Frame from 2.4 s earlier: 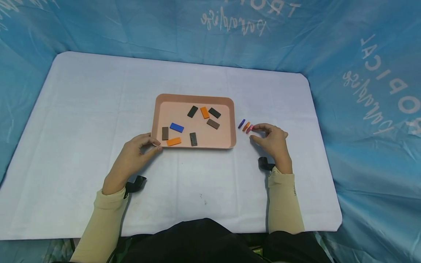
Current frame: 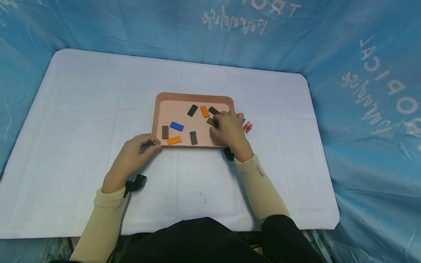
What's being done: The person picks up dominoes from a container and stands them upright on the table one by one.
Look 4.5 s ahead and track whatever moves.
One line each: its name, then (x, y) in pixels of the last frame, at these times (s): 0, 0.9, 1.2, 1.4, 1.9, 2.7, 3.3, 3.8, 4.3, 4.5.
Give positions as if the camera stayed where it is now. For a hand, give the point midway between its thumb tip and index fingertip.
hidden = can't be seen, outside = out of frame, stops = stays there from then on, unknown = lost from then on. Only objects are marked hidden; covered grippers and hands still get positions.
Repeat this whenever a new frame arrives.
brown domino: (211, 122) (211, 122) (211, 123) (210, 123) (210, 123) (210, 125) (216, 121) (233, 120) (252, 124) (256, 126)
right hand: (213, 123) (213, 121) (212, 121) (212, 122) (212, 123) (210, 126) (217, 122) (234, 119) (255, 124) (259, 124)

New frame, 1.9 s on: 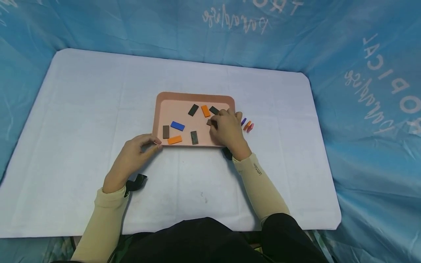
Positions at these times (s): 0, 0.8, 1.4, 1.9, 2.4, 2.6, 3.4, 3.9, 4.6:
brown domino: (211, 123) (211, 125) (217, 120) (234, 120) (253, 123) (257, 125) (256, 129) stops
right hand: (213, 122) (211, 125) (218, 122) (235, 119) (256, 123) (260, 124) (258, 129) stops

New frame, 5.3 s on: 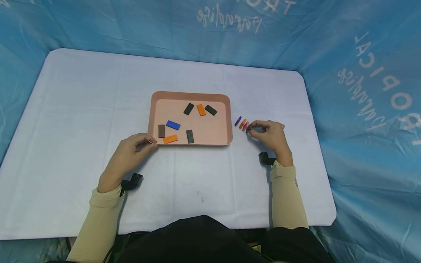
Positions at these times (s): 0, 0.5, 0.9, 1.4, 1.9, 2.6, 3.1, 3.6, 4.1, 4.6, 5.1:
dark green domino: (190, 136) (190, 136) (190, 136) (190, 136) (190, 136) (189, 134) (189, 135) (189, 133) (189, 133) (191, 131) (199, 127)
right hand: (251, 130) (254, 130) (263, 126) (227, 128) (203, 134) (189, 135) (189, 136) (190, 137) (189, 137) (190, 134) (200, 128)

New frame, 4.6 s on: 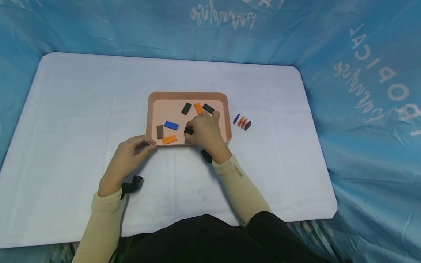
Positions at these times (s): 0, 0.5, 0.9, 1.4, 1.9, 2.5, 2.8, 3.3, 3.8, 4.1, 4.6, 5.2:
dark green domino: (189, 131) (197, 127) (214, 129) (242, 132) (254, 130) (253, 127) stops
right hand: (188, 134) (197, 128) (215, 131) (244, 130) (256, 129) (255, 128) (255, 128) (254, 128) (260, 130) (264, 125) (253, 118) (224, 113)

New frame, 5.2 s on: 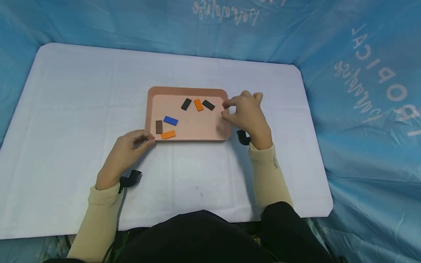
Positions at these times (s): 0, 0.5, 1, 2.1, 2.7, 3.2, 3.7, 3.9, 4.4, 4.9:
dark green domino: (209, 104) (209, 104) (204, 103) (203, 101) (213, 108) (229, 120) (238, 134) (236, 138) stops
right hand: (224, 110) (211, 102) (208, 104) (202, 104) (212, 109) (230, 121) (241, 135) (238, 138) stops

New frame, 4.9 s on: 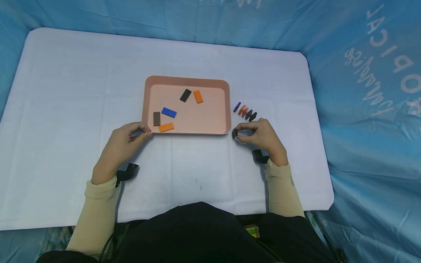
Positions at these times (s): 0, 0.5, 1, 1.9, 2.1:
right hand: (238, 134) (239, 133) (246, 133) (206, 93) (203, 94)

